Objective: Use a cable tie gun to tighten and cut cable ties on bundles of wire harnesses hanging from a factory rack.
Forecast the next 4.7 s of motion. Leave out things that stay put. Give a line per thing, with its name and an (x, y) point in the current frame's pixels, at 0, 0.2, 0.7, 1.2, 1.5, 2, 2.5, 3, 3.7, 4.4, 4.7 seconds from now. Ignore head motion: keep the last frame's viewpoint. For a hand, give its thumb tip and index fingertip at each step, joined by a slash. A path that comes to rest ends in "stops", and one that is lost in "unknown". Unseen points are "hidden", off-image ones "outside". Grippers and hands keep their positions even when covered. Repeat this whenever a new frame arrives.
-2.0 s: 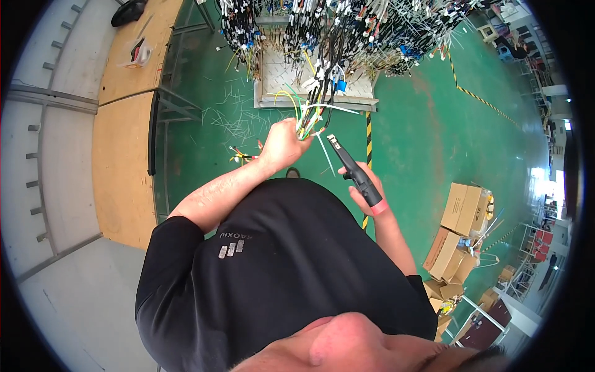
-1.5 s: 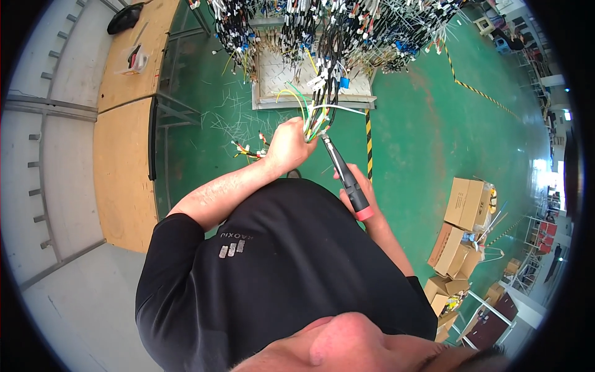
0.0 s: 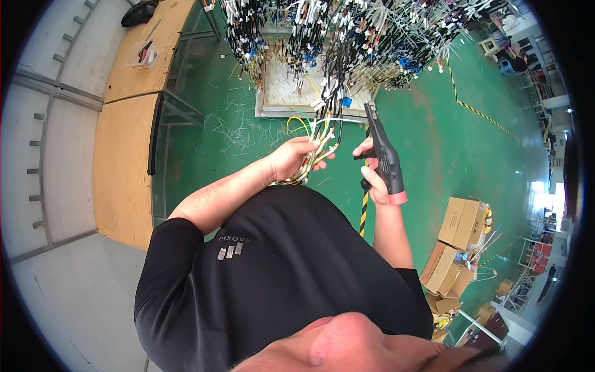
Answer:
black cable tie gun with red end cap: (386, 156) (371, 143) (339, 127) (327, 153) (324, 158) (315, 151) (305, 158) (300, 149) (298, 150) (310, 150) (307, 151)
wire harness with yellow and green wires: (324, 126) (316, 116) (299, 115) (292, 111) (288, 113) (284, 110) (281, 107) stops
left hand: (318, 141)/(330, 141) (311, 136)/(314, 131) (281, 141)/(284, 125) (275, 142)/(274, 122) (271, 143)/(271, 125) (266, 139)/(267, 122) (260, 136)/(263, 118) stops
right hand: (361, 170)/(365, 145) (354, 160)/(351, 137) (336, 150)/(321, 131) (317, 171)/(312, 156) (311, 168)/(320, 165) (305, 172)/(295, 152) (295, 177)/(288, 154) (288, 172)/(280, 149) (286, 177)/(280, 152) (295, 167)/(299, 161) (290, 169)/(290, 159)

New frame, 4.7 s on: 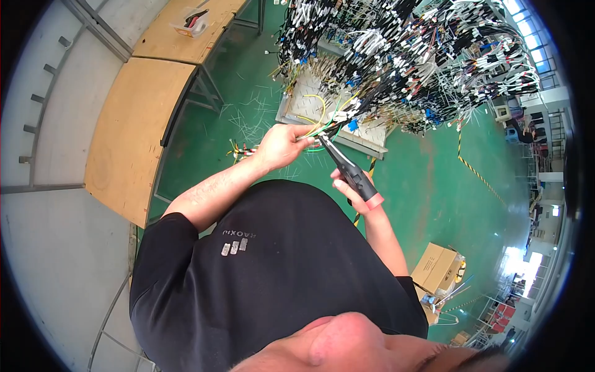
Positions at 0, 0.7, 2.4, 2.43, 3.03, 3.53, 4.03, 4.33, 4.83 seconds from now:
black cable tie gun with red end cap: (352, 172) (353, 181) (356, 190) (358, 188) (374, 168) (388, 150) (401, 156) (403, 151) (416, 158)
wire harness with yellow and green wires: (333, 123) (317, 119) (338, 137) (337, 136) (358, 98) (358, 98) hidden hidden hidden
left hand: (313, 141)/(319, 128) (283, 98)/(306, 118) (316, 172)/(323, 152) (315, 170)/(320, 150) (297, 155)/(292, 150) (383, 125)/(380, 121) (348, 121)/(354, 104) (385, 106)/(394, 89) (423, 71)/(416, 52)
right hand: (334, 184)/(334, 174) (344, 189)/(346, 170) (340, 198)/(345, 190) (342, 197)/(347, 188) (365, 179)/(373, 165) (393, 152)/(398, 139) (401, 160)/(408, 150) (393, 156)/(403, 148) (408, 161)/(415, 153)

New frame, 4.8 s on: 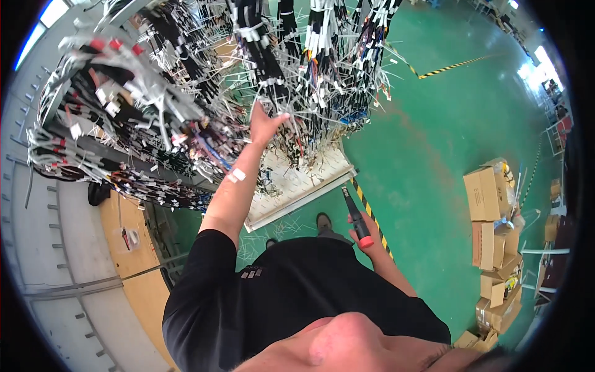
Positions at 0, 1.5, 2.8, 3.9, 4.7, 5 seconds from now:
black cable tie gun with red end cap: (357, 219) (341, 159) (380, 162) (338, 144) (346, 144) (338, 155)
black and white wire harness with white cable ties: (270, 79) (279, 124) (279, 116) (284, 111) (272, 111) (270, 107)
left hand: (287, 116)/(264, 100) (282, 169)/(267, 155) (288, 156)/(287, 151) (291, 149)/(285, 150) (276, 155)/(270, 144) (273, 156)/(269, 144)
right hand: (350, 231)/(352, 215) (329, 184)/(324, 162) (370, 198)/(349, 158) (331, 177)/(326, 148) (333, 164)/(340, 146) (337, 152)/(337, 144)

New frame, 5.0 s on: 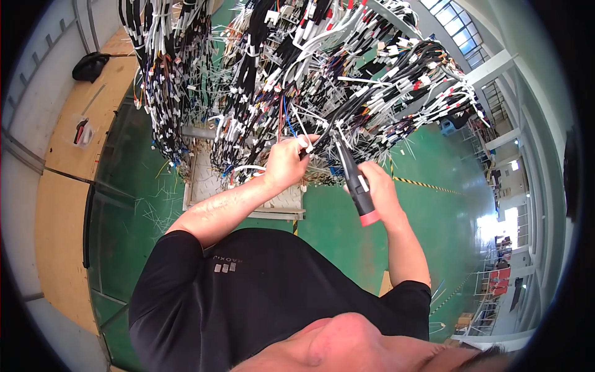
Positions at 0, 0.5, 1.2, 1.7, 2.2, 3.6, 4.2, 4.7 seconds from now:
black cable tie gun with red end cap: (356, 182) (348, 183) (380, 181) (384, 177) (378, 161) (338, 198) (344, 189) (341, 189)
black and white wire harness with white cable ties: (333, 122) (330, 126) (332, 131) (332, 128) (338, 126) (328, 132) stops
left hand: (306, 155)/(312, 144) (309, 153)/(306, 149) (321, 158)/(324, 150) (322, 150)/(311, 149) (325, 149)/(316, 148) (303, 160)/(300, 158) (292, 164)/(288, 158) (295, 165)/(289, 164)
right hand: (357, 180)/(360, 175) (349, 186)/(357, 171) (359, 192)/(362, 172) (368, 191)/(369, 175) (363, 183)/(371, 168) (323, 207)/(332, 190) (331, 202)/(323, 178) (327, 203)/(322, 183)

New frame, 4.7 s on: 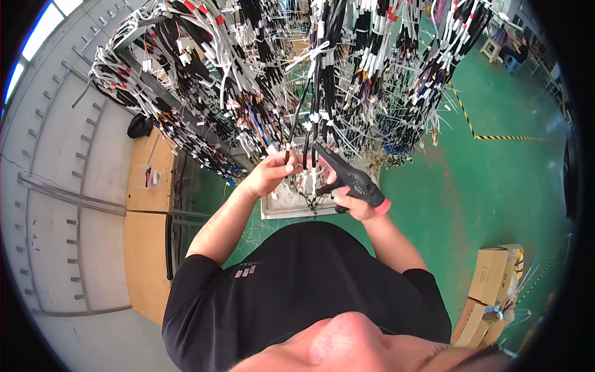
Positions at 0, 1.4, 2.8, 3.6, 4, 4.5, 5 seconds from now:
black cable tie gun with red end cap: (354, 179) (343, 157) (366, 175) (349, 184) (345, 195) (347, 206) (318, 188)
black and white wire harness with white cable ties: (319, 119) (313, 118) (315, 126) (307, 125) (308, 125) (311, 119) (320, 116)
left hand: (293, 166)/(293, 165) (277, 182)/(284, 176) (276, 172)/(277, 195) (280, 172)/(281, 196) (276, 169)/(278, 191) (260, 161)/(302, 157) (271, 164)/(295, 161)
right hand: (336, 199)/(330, 177) (338, 185)/(326, 166) (361, 195)/(346, 171) (344, 195)/(339, 177) (345, 194)/(341, 180) (325, 220)/(326, 202) (305, 212)/(300, 190)

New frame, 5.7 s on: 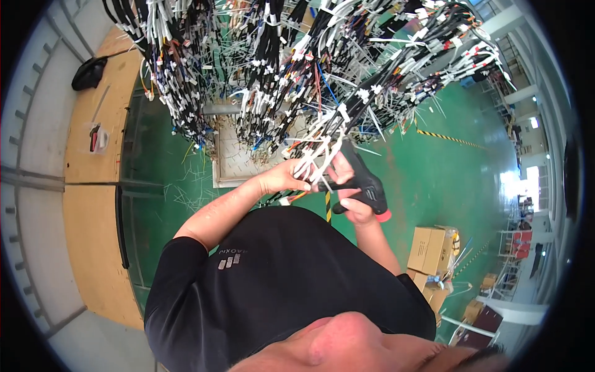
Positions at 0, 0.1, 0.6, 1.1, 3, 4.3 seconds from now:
black cable tie gun with red end cap: (367, 181) (384, 192) (389, 172) (384, 161) (386, 169) (357, 179)
black and white wire harness with white cable ties: (353, 102) (346, 105) (341, 106) (340, 111) (347, 112) (345, 113)
left hand: (311, 186)/(315, 176) (310, 184)/(312, 176) (289, 176)/(286, 177) (297, 186)/(291, 186) (298, 185)/(291, 173) (299, 182)/(292, 175)
right hand: (346, 201)/(343, 176) (359, 205)/(358, 180) (374, 183)/(372, 161) (372, 178)/(363, 159) (374, 186)/(370, 165) (364, 181)/(366, 175)

